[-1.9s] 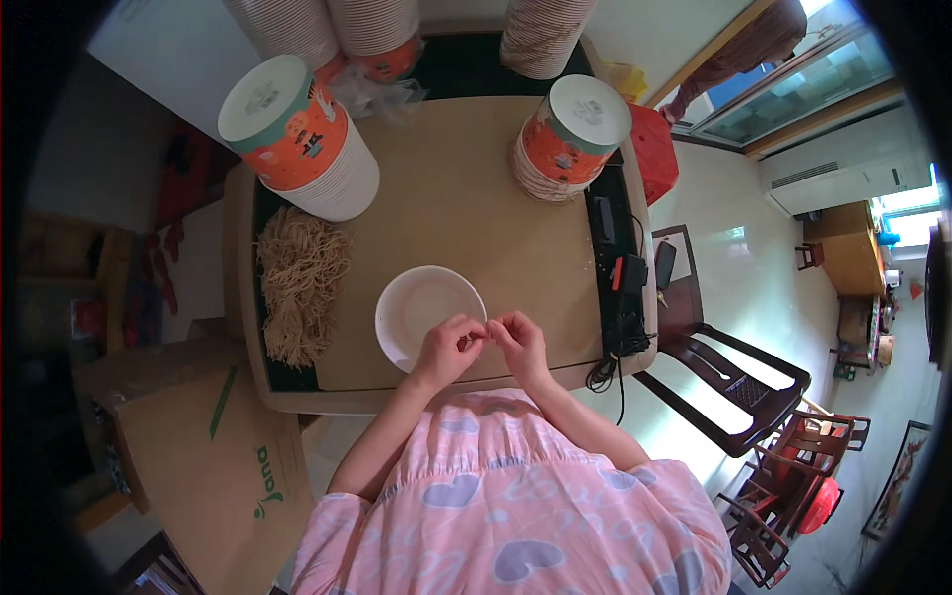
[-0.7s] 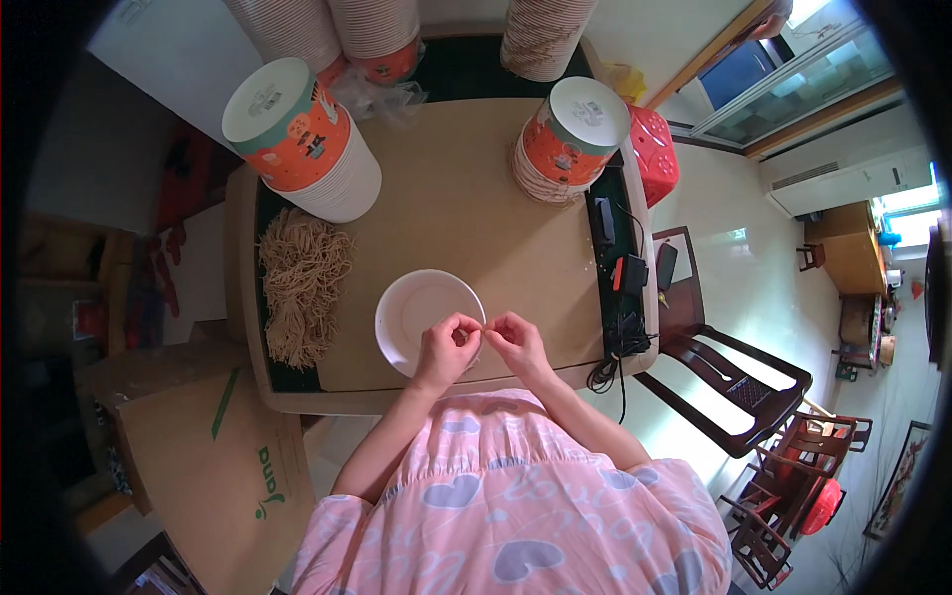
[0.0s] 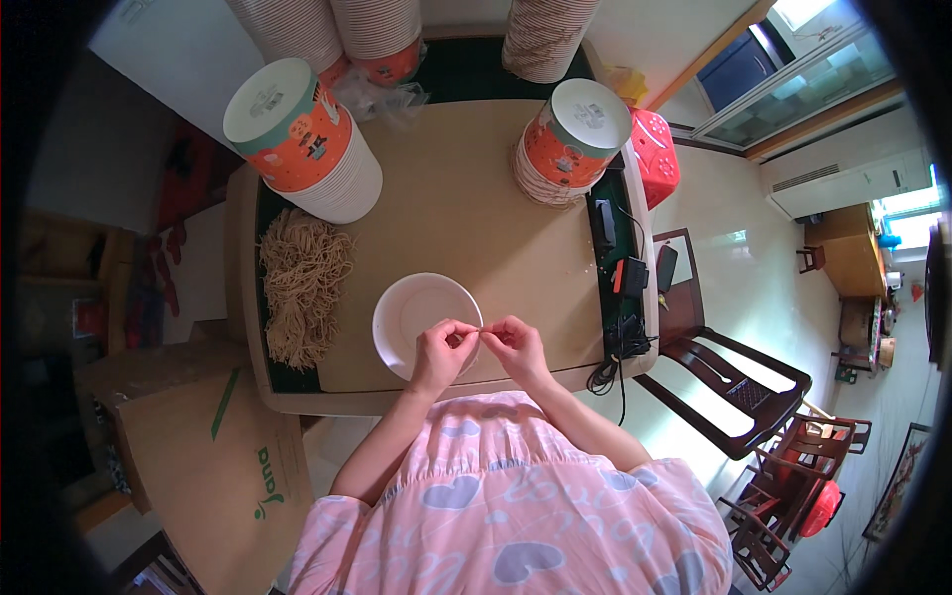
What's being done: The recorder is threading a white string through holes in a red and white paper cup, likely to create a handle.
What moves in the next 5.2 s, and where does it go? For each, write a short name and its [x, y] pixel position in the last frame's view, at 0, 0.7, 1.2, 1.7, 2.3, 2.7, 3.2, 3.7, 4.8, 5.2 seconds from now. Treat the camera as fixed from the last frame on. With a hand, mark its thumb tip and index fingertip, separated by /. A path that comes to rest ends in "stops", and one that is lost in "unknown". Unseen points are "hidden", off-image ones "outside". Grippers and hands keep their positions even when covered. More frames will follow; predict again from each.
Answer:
thin off-white string: [480, 330] [457, 332] stops
left hand: [473, 334]/[472, 332] [451, 335]/[454, 334] [451, 333]/[451, 330] [459, 334]/[459, 327] [454, 336]/[453, 321] [453, 334]/[455, 331] [459, 336]/[459, 334] [457, 338]/[455, 323] [450, 321]/[449, 323] [449, 322]/[447, 326]

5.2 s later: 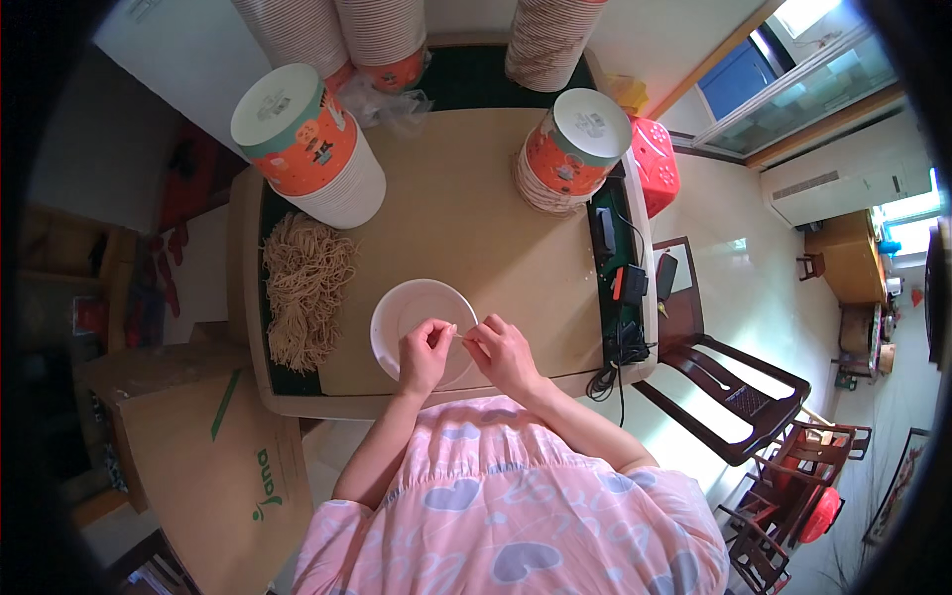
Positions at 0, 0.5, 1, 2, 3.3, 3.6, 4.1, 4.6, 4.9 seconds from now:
orange and white paper cup: [422, 327] [418, 328] [421, 332] [464, 287] [462, 269] [462, 268] [429, 279] [435, 283] [441, 283]
thin off-white string: [458, 336] [470, 338] [488, 353] [417, 297] [462, 327] [468, 347] [432, 310] stops
left hand: [450, 326]/[449, 331] [461, 339]/[459, 341] [493, 368]/[488, 370] [399, 315]/[410, 298] [458, 350]/[462, 334] [468, 321]/[478, 310] [449, 307]/[449, 297] [452, 323]/[456, 297] [453, 326]/[458, 300]
right hand: [469, 344]/[473, 339] [474, 344]/[477, 338] [481, 351]/[481, 341] [445, 382]/[437, 368] [515, 310]/[510, 306] [470, 390]/[467, 377] [474, 327]/[470, 330] [475, 315]/[476, 319] [474, 318]/[476, 322]

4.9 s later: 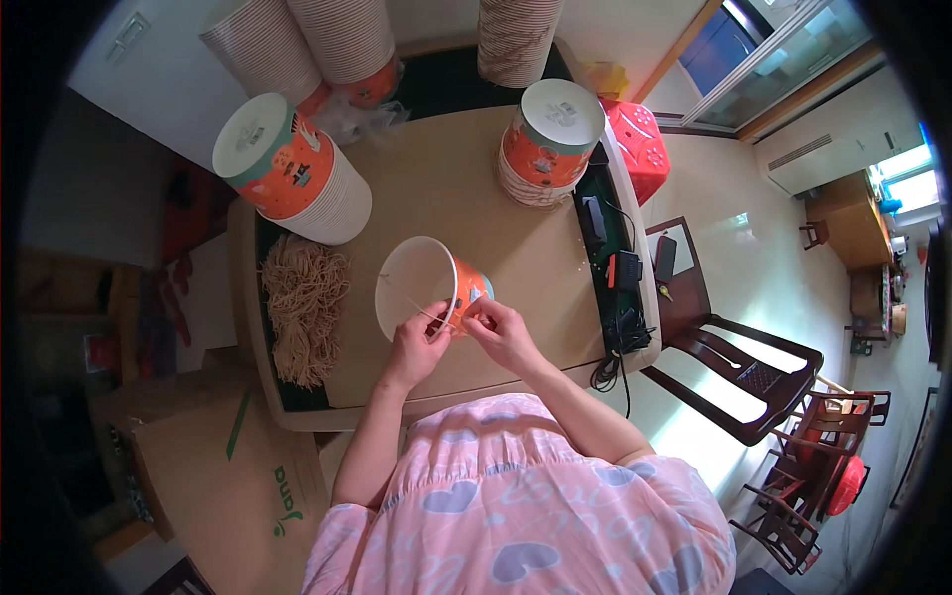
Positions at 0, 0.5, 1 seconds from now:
orange and white paper cup: [430, 289] [439, 296] [443, 310]
thin off-white string: [425, 312] [446, 313] [467, 310]
left hand: [447, 329]/[449, 304] [472, 330]/[476, 320] [488, 330]/[489, 326]
right hand: [466, 320]/[469, 323] [482, 320]/[483, 323] [500, 322]/[504, 328]

